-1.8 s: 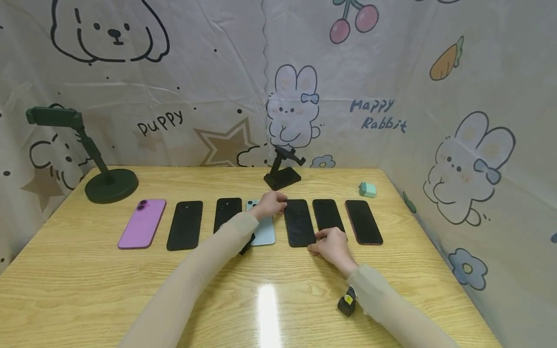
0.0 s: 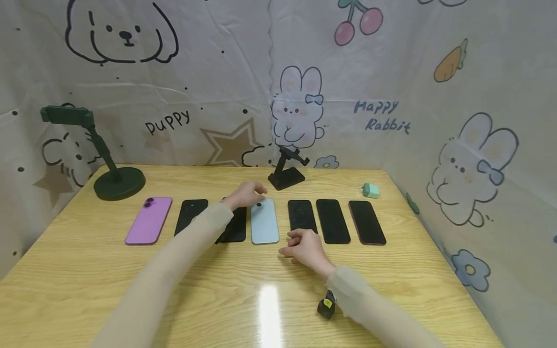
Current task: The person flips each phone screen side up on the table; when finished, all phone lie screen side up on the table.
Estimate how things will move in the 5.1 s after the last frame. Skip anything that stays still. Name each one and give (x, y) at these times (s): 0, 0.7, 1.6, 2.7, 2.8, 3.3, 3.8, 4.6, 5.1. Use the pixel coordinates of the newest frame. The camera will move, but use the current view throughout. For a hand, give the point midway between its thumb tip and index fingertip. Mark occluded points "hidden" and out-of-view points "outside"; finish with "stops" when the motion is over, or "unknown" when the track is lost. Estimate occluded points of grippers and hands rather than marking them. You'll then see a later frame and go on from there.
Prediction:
left hand: (266, 194) (254, 203) (257, 202) (257, 197) (257, 196) (262, 193) (262, 193) (268, 194) (269, 192)
right hand: (283, 240) (274, 239) (274, 238) (274, 238) (273, 238) (272, 238) (265, 235) (266, 230) (271, 226)

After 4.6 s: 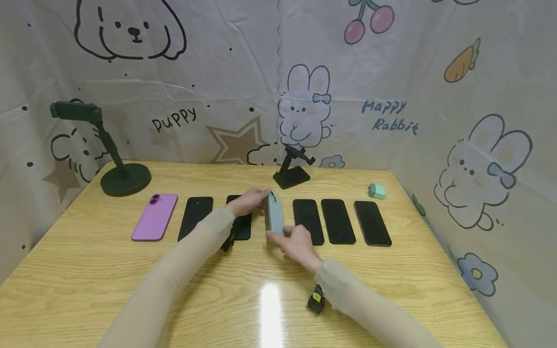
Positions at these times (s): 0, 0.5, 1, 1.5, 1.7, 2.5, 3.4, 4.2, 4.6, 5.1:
left hand: (273, 193) (275, 191) (277, 190) (273, 188) (271, 189) (265, 196) (267, 198) (269, 198) (267, 197) (255, 193)
right hand: (271, 229) (277, 226) (277, 226) (279, 225) (281, 226) (285, 235) (284, 238) (285, 236) (283, 236) (258, 237)

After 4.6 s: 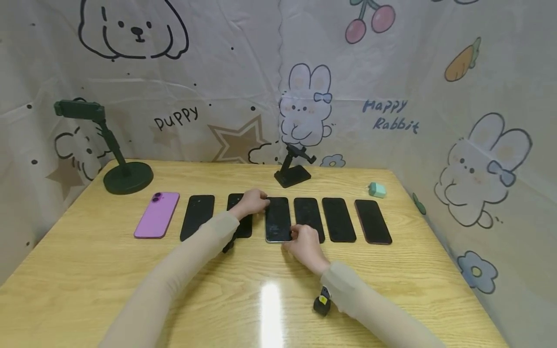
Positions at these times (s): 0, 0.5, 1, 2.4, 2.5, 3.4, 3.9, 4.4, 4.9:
left hand: (268, 196) (256, 192) (241, 193) (238, 199) (238, 200) (235, 198) (235, 200) (230, 202) (236, 196)
right hand: (284, 234) (259, 235) (250, 230) (246, 237) (246, 238) (244, 243) (242, 237) (243, 240) (236, 238)

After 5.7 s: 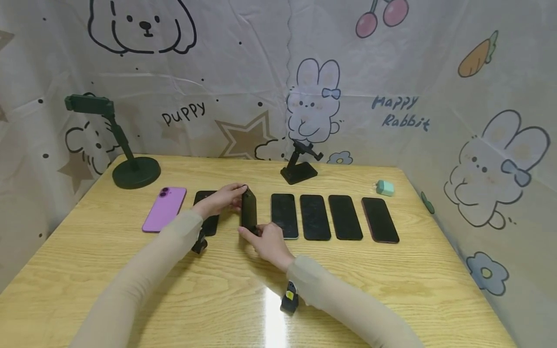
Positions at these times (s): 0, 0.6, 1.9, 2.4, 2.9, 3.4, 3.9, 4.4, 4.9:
left hand: (248, 186) (252, 186) (242, 192) (240, 196) (243, 195) stops
right hand: (245, 233) (247, 226) (255, 225) (257, 231) (257, 234) (258, 237) (260, 235) (260, 236) (259, 230)

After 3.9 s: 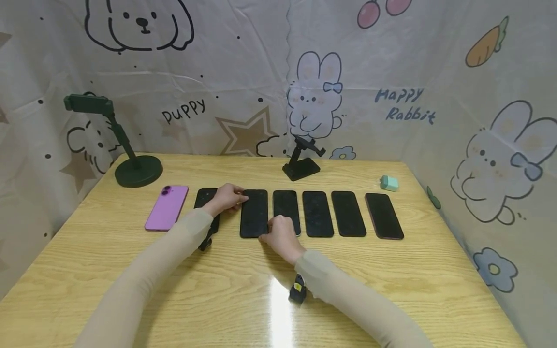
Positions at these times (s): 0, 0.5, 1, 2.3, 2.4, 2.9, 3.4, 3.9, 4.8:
black phone: (205, 199) (205, 199) (205, 199) (206, 213) (206, 213) (207, 213) (211, 219) stops
left hand: (247, 192) (247, 194) (246, 193) (211, 191) (210, 192) stops
right hand: (262, 233) (262, 234) (260, 228) (222, 238) (222, 237) (218, 236) (223, 235) (221, 234) (219, 238)

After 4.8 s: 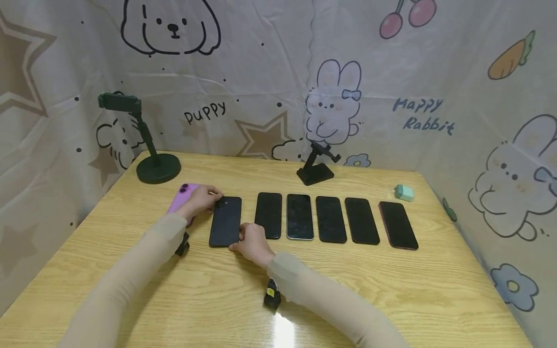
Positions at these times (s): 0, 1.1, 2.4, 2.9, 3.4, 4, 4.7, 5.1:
black phone: (225, 221) (232, 216) stops
left hand: (223, 194) (236, 189) (240, 189) (235, 187) (227, 193) (228, 189) (233, 190) (234, 191)
right hand: (234, 237) (231, 233) (235, 230) (236, 233) (239, 239) (239, 237) (240, 235) (243, 229)

